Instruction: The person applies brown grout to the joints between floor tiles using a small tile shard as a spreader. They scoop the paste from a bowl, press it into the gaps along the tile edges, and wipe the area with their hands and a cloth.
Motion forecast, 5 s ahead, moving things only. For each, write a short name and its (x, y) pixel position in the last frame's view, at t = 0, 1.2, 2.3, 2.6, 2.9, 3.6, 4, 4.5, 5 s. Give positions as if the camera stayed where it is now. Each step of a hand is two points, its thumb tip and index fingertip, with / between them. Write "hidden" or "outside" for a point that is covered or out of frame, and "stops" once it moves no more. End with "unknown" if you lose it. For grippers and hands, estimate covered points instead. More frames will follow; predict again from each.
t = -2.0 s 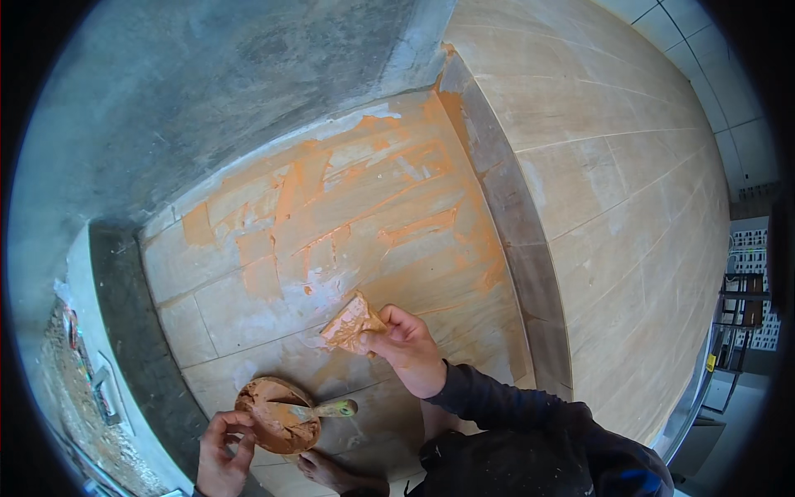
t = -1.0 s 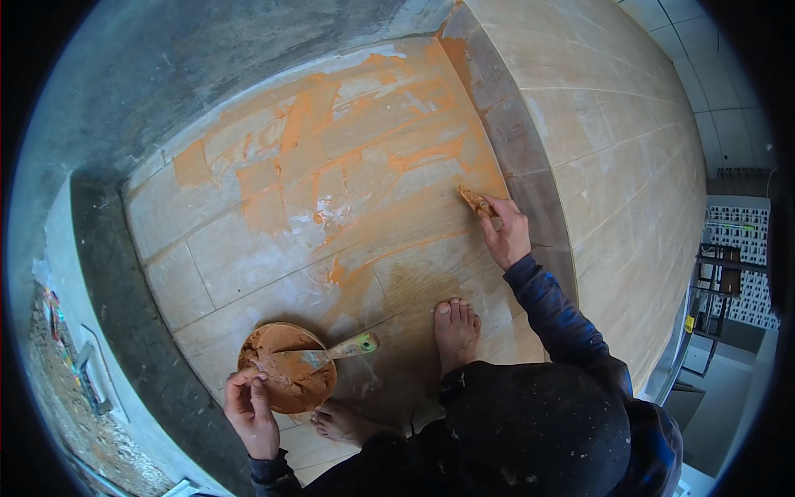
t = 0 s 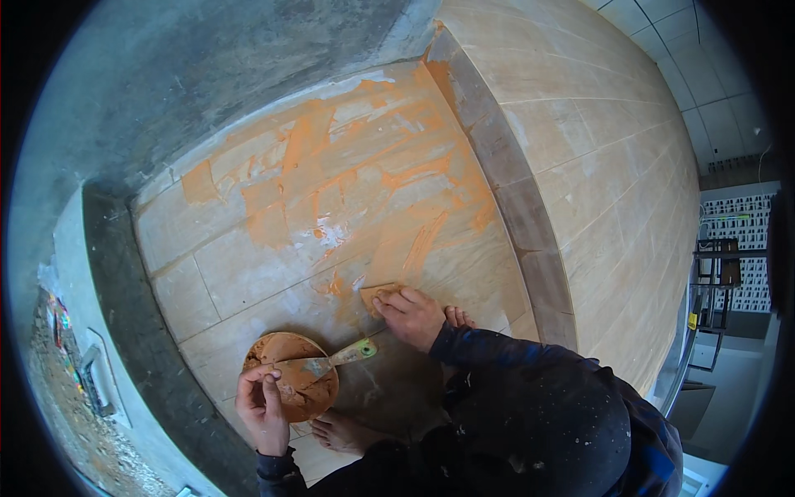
small grout-covered tile shard spreader: (379, 297) (317, 293) (238, 308) (284, 316) (210, 319) (201, 279) (222, 331) (222, 336) (305, 214)
round bowl of orange-brown grout: (289, 376) (298, 380) (299, 384) (301, 384) (299, 382) (299, 381) (305, 384) stops
putty knife with green handle: (328, 362) (341, 365) (339, 365) (340, 363) (339, 361) (341, 363) (350, 378) stops
left hand: (266, 376)/(270, 374) (251, 398)/(249, 385) (256, 409)/(248, 394) stops
right hand: (391, 310)/(378, 297) (340, 305)/(314, 296) (267, 303)/(243, 303) (309, 317)/(286, 321) (229, 309)/(210, 313) (229, 271)/(204, 277) (236, 315)/(216, 315) (233, 329)/(221, 330) (328, 203)/(297, 214)

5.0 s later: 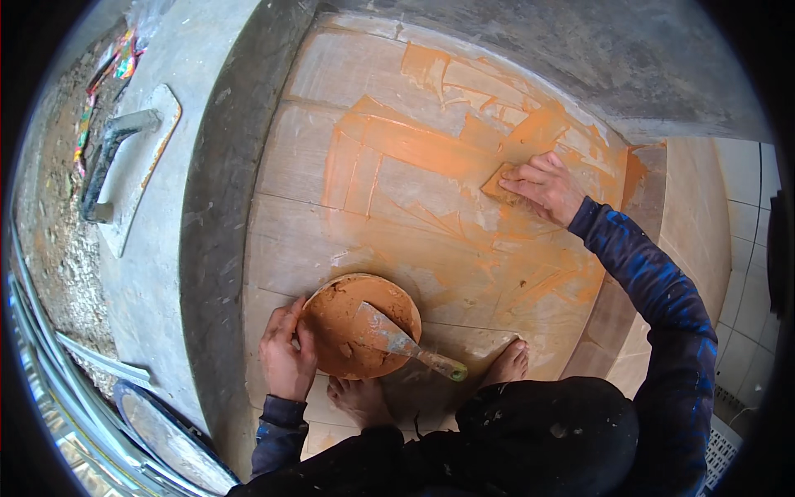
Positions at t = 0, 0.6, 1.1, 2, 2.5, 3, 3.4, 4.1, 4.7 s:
small grout-covered tile shard spreader: (502, 183) (520, 196) (497, 291) (435, 329) (433, 328) (368, 125) (350, 111) (396, 122) (435, 118)
round bowl of orange-brown grout: (360, 327) (353, 323) (341, 317) (459, 300) (449, 294) (415, 317) (413, 327) stops
putty knife with green handle: (414, 349) (398, 348) (385, 342) (504, 309) (497, 301) (469, 321) (464, 325) stops
left hand: (301, 323)/(304, 299) (304, 309)/(301, 291) (293, 324)/(288, 312) (418, 339)/(413, 305) (408, 337)/(401, 300) (375, 359)/(362, 318) (376, 373)/(362, 335) (375, 370)/(361, 333) (374, 378)/(357, 338)
right hand: (524, 193)/(500, 179) (530, 215)/(517, 199) (502, 303)/(505, 285) (439, 336)/(438, 328) (442, 329)/(430, 321) (386, 140)/(372, 120) (375, 113)/(360, 112) (413, 124)/(392, 117) (448, 128)/(428, 122)

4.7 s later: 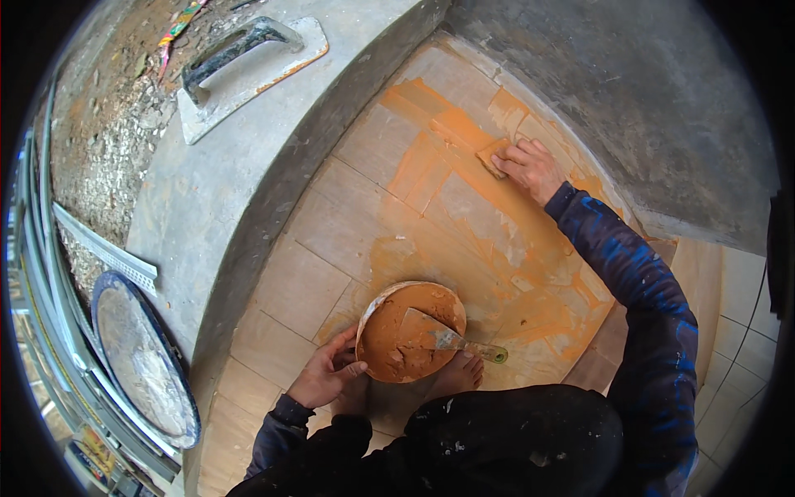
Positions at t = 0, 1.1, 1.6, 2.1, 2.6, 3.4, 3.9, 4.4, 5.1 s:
small grout-covered tile shard spreader: (496, 157) (344, 210) (410, 240) (432, 239) (421, 206) (310, 242) (374, 313) (346, 315) (448, 353)
round bowl of orange-brown grout: (411, 332) (403, 336) (400, 336) (365, 351) (346, 353) (316, 369) (316, 377) (312, 375) (316, 370)
putty knife with green handle: (460, 343) (451, 343) (448, 344) (411, 363) (396, 368) (360, 391) (361, 410) (357, 410) (365, 404)
left hand: (364, 366)/(359, 325) (359, 375)/(351, 334) (360, 375)/(352, 334) (322, 382)/(319, 343) (299, 378)/(297, 346) (254, 377)/(266, 351) (248, 374)/(266, 348) (242, 368)/(259, 344) (243, 365)/(261, 341)
right hand: (503, 169)/(489, 158) (359, 211)/(347, 200) (432, 237)/(410, 229) (453, 245)/(422, 231) (446, 221)/(420, 209) (327, 260)/(314, 241) (390, 318)/(367, 305) (360, 315)/(338, 303) (462, 355)/(441, 345)

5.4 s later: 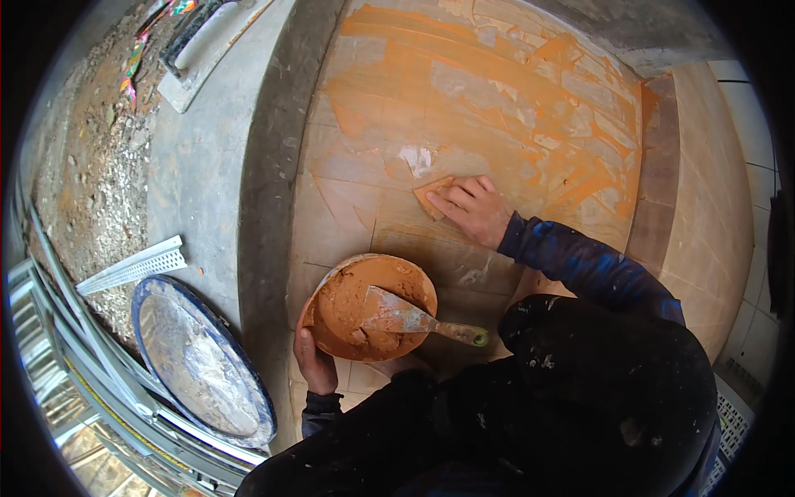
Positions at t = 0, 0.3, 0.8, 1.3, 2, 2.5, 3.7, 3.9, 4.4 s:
small grout-covered tile shard spreader: (436, 196) (451, 188) (498, 191) (576, 241) (527, 252) (507, 230) (592, 249) (534, 258) (581, 274)
round bowl of orange-brown grout: (371, 307) (368, 301) (384, 272) (437, 237) (412, 268) (367, 248) (374, 244) (383, 238) (423, 243)
putty knife with green handle: (432, 324) (428, 319) (442, 305) (476, 287) (448, 322) (413, 296) (413, 295) (421, 293) (457, 298)
left hand: (297, 331)/(309, 305) (293, 324)/(307, 299) (300, 281)/(318, 258) (362, 213)/(384, 198) (346, 235)/(370, 226) (297, 239)/(316, 216) (305, 226)/(322, 208) (312, 218)/(330, 203) (349, 212)/(374, 202)
right hand: (460, 216)/(437, 197) (478, 210)/(454, 191) (515, 222)/(495, 199) (577, 256)/(581, 238) (533, 271)/(533, 252) (512, 248)/(517, 227) (585, 266)/(598, 248) (548, 273)/(559, 249) (570, 283)/(581, 264)

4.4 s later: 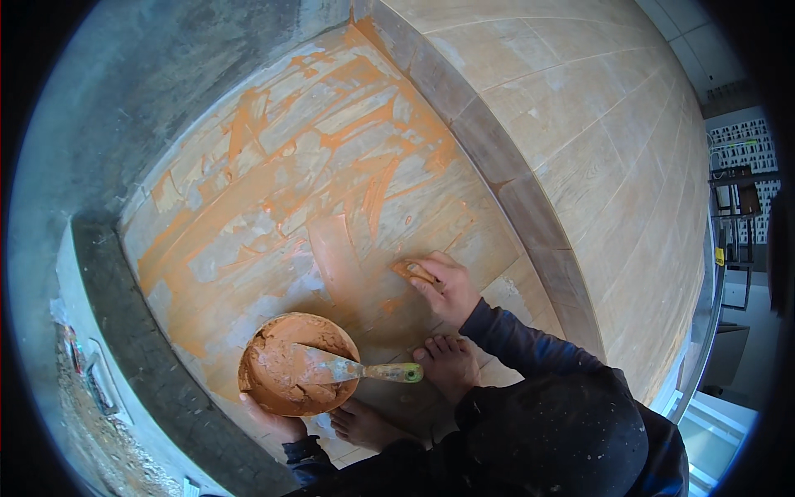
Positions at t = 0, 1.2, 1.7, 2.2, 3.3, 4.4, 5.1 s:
small grout-covered tile shard spreader: (414, 271) (361, 344) (355, 339) (345, 324) (415, 239) (414, 194) (396, 146)
round bowl of orange-brown grout: (301, 364) (363, 312) (357, 316) (366, 307) (305, 307) (299, 390) (272, 364)
putty knife with green handle: (359, 370) (414, 311) (417, 312) (418, 309) (332, 301) (350, 374) (321, 361)
left hand: (240, 398)/(252, 372) (301, 346)/(304, 315) (299, 357)/(303, 329) (305, 345)/(313, 321) (255, 321)/(266, 304) (264, 439)/(256, 414) (230, 399)/(232, 380)
right hand: (413, 287)/(405, 266) (367, 352)/(355, 339) (361, 348)/(350, 330) (351, 337)/(344, 324) (431, 243)/(408, 230) (426, 202)/(423, 196) (415, 151)/(415, 137)

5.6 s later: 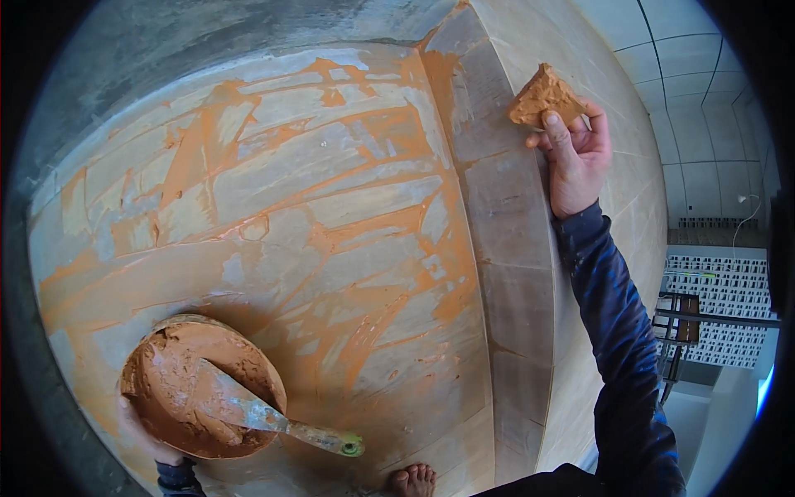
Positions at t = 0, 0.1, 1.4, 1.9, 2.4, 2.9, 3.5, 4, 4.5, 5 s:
small grout-covered tile shard spreader: (545, 99) (544, 105) (544, 127) (528, 112) (507, 100) (427, 93) (412, 90) (419, 64) (344, 191) (305, 354)
round bowl of orange-brown grout: (204, 386) (208, 397) (227, 428) (215, 385) (213, 362) (212, 357) (225, 372) (222, 369) (224, 366) (233, 360)
putty knife with green handle: (283, 424) (287, 428) (301, 458) (287, 414) (284, 391) (284, 382) (299, 403) (295, 400) (296, 398) (301, 394)
left hand: (119, 407)/(126, 380) (132, 424)/(129, 394) (174, 418)/(141, 404) (138, 400)/(144, 371) (135, 380)/(151, 346) (133, 381)/(146, 349) (146, 392)/(160, 353) (141, 388)/(156, 348) (145, 386)/(160, 347) (153, 372)/(165, 335)
right hand: (547, 115)/(563, 95) (552, 123)/(573, 96) (552, 134)/(572, 89) (542, 124)/(547, 91) (523, 114)/(527, 89) (448, 114)/(442, 81) (426, 112)/(415, 95) (429, 84)/(429, 66) (357, 204)/(358, 182) (312, 360)/(296, 327)

